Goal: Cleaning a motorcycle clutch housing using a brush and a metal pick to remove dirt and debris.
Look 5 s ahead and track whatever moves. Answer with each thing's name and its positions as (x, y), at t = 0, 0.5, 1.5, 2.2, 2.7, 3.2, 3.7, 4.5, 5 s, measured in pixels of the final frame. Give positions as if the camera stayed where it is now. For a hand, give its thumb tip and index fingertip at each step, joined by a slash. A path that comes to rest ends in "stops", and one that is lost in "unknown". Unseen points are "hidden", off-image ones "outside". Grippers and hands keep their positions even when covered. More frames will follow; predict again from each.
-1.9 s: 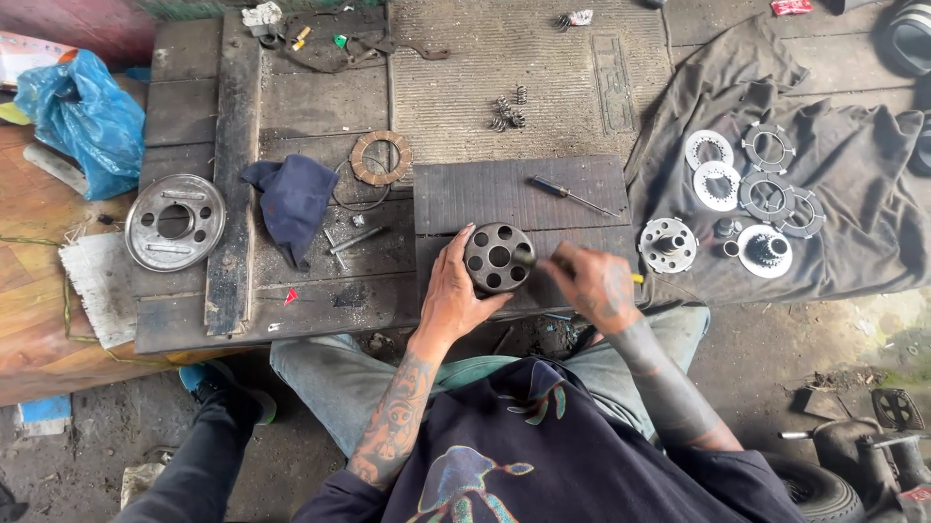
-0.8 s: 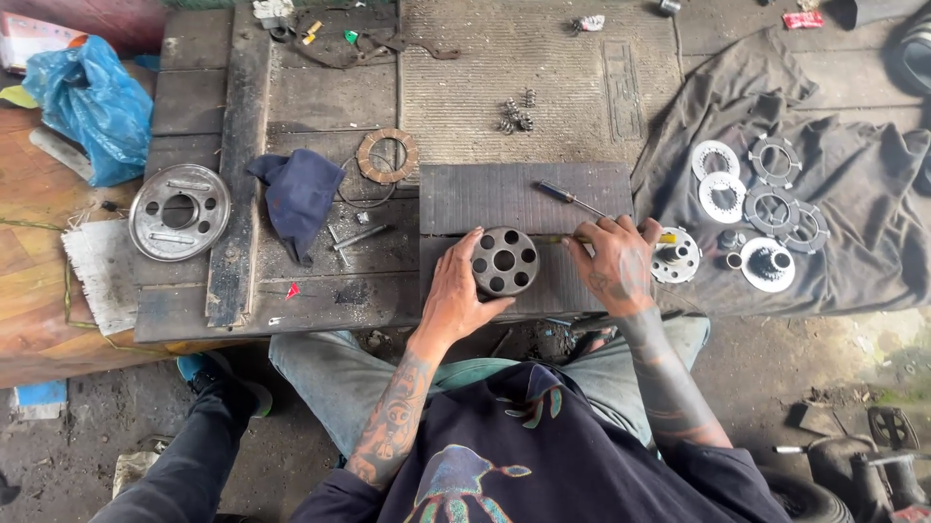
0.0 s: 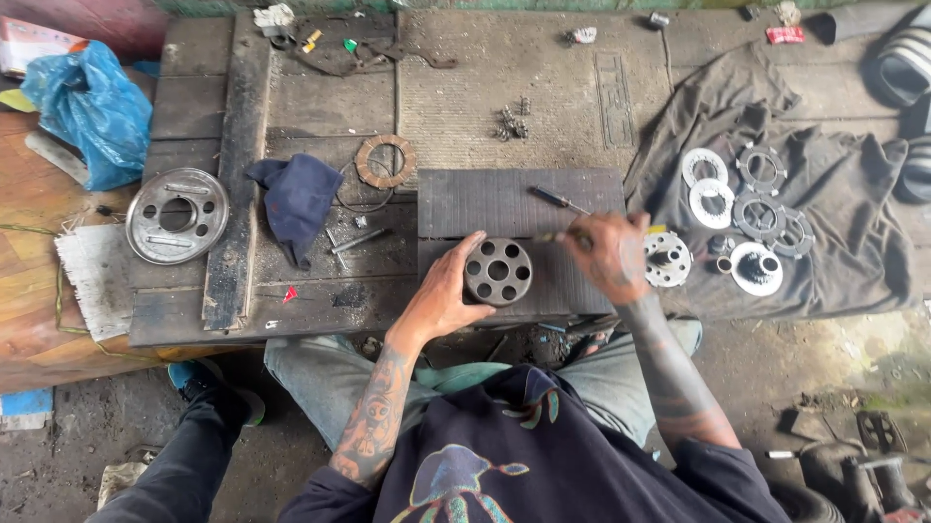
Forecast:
yellow-handled brush: (596, 234) (591, 231) (572, 211) (522, 236) (514, 237) (525, 228) (517, 247) (576, 285) (579, 293)
left hand: (491, 320)/(482, 235) (491, 320)/(482, 235) (478, 312)/(472, 225) (471, 312)/(462, 222) (470, 309)/(458, 217) (469, 309)/(457, 216) (472, 306)/(457, 213) (482, 317)/(489, 247) (483, 316)/(491, 253)
right hand: (549, 250)/(558, 245) (545, 248)/(553, 247) (529, 230)/(539, 224) (494, 244)/(505, 240) (488, 255)/(496, 247) (492, 243)/(501, 236) (488, 255)/(497, 248) (543, 286)/(556, 286) (544, 290)/(553, 293)

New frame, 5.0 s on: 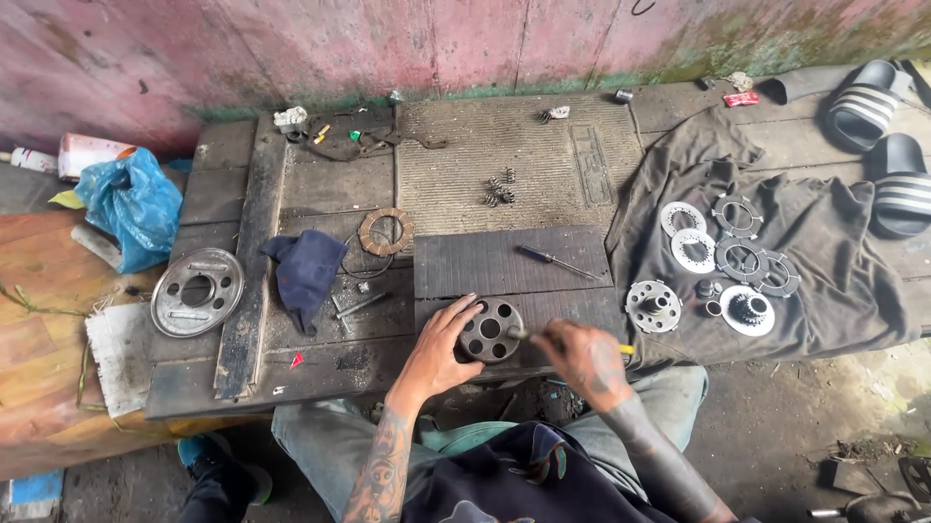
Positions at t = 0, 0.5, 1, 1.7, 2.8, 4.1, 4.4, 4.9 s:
yellow-handled brush: (570, 341) (585, 341) (566, 337) (572, 350) (559, 359) (554, 358) (560, 331) (565, 317)
right hand: (536, 340)/(546, 343) (547, 347)/(559, 352) (530, 343)/(535, 341) (543, 345)/(547, 343) (526, 348)/(528, 346) (527, 341)/(528, 340) (540, 327)/(542, 324) (537, 316)/(542, 313)

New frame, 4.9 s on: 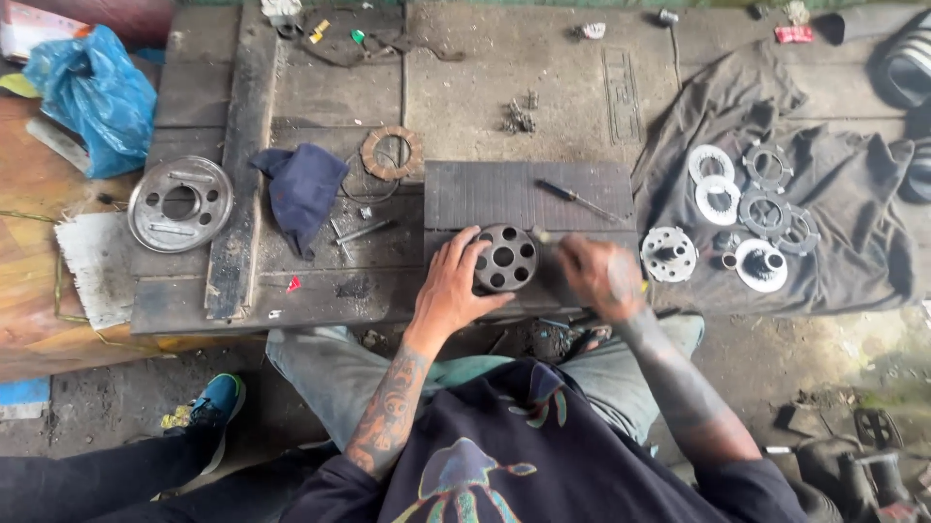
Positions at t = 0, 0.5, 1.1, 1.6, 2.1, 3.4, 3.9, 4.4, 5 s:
yellow-handled brush: (588, 261) (592, 236) (563, 257) (549, 252) (564, 236) stops
left hand: (506, 301)/(489, 248) (506, 298)/(486, 248) (507, 301)/(481, 253) (510, 300)/(482, 252) (494, 303)/(479, 235) stops
right hand: (558, 258)/(562, 256) (528, 264)/(536, 259) (535, 250)/(540, 246) (519, 253)/(522, 246) (538, 230)/(535, 223) (534, 248)/(531, 243) (529, 250)/(524, 243) (527, 248)/(527, 236) (532, 252)/(531, 243)

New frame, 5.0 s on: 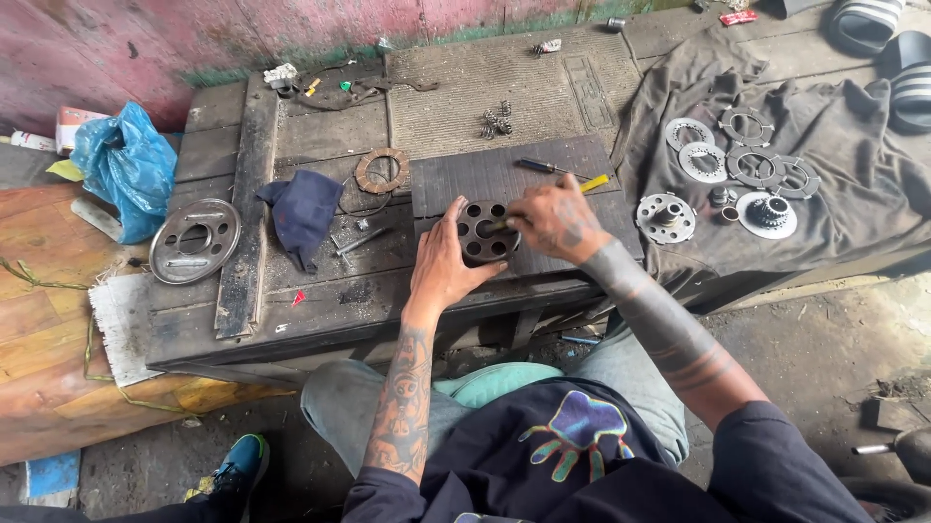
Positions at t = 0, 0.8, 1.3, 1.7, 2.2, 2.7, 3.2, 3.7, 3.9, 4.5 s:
yellow-handled brush: (544, 203) (557, 208) (566, 205) (558, 211) (551, 212) (559, 214) (591, 202) (552, 228) (561, 239) (565, 240)
right hand: (520, 222)/(518, 215) (524, 216)/(528, 210) (531, 216)/(533, 208) (522, 220)/(523, 215) (514, 222)/(517, 218) (524, 220)/(527, 219) (551, 201)/(561, 197) (540, 217)/(537, 199) (547, 232)/(535, 214) (526, 229)/(514, 220)

